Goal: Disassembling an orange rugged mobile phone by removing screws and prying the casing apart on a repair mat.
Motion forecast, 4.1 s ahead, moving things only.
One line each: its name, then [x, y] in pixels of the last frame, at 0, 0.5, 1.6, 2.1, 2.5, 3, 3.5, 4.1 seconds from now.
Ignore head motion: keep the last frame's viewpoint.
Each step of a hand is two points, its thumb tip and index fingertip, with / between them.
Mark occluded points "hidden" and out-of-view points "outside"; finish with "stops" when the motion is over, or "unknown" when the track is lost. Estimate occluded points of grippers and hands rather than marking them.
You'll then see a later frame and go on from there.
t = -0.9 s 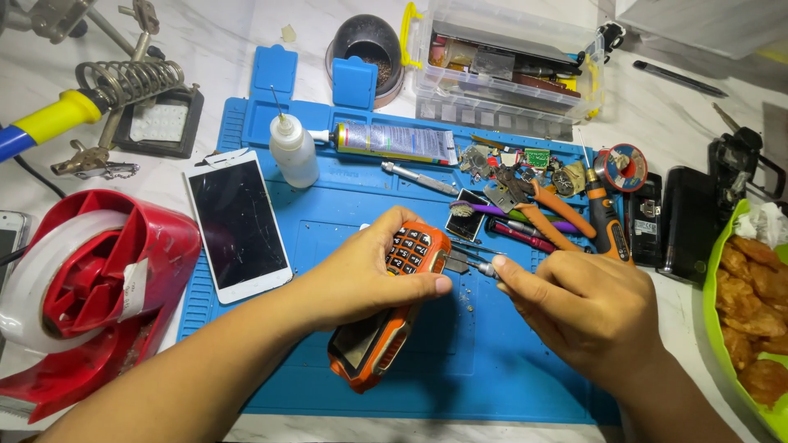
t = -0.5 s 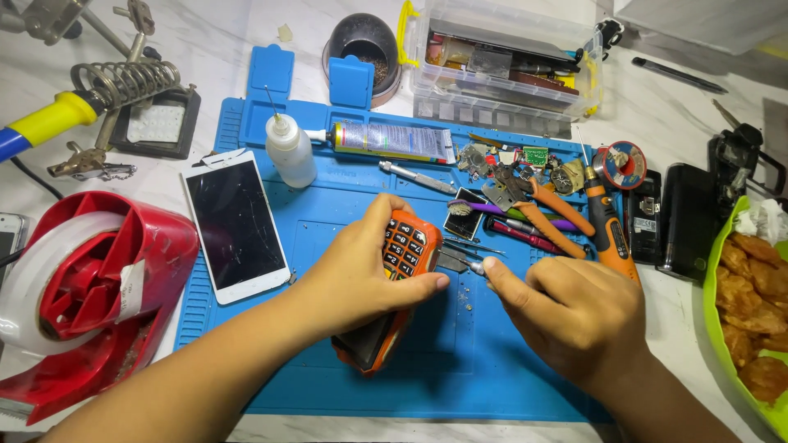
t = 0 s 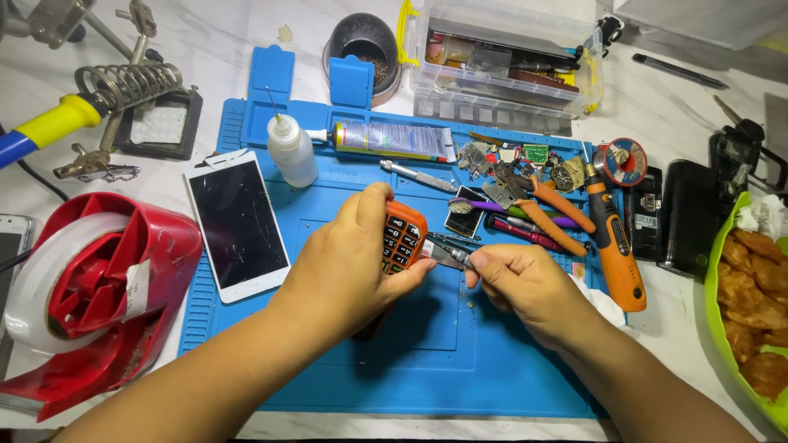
metal craft knife: [461, 257] [457, 258] [461, 260] [474, 261] [466, 238] [470, 226] [474, 217] [473, 219]
left hand: [431, 267]/[389, 204] [430, 263]/[389, 216] [430, 270]/[395, 220] [431, 274]/[396, 224] [425, 253]/[391, 203] [399, 219]/[397, 211] [392, 208]/[392, 212] [390, 209]/[399, 208]
right hand: [477, 256]/[468, 288] [479, 265]/[471, 263] [470, 267]/[481, 275] [472, 269]/[491, 250] [471, 241]/[477, 234] [470, 229]/[474, 221] stops

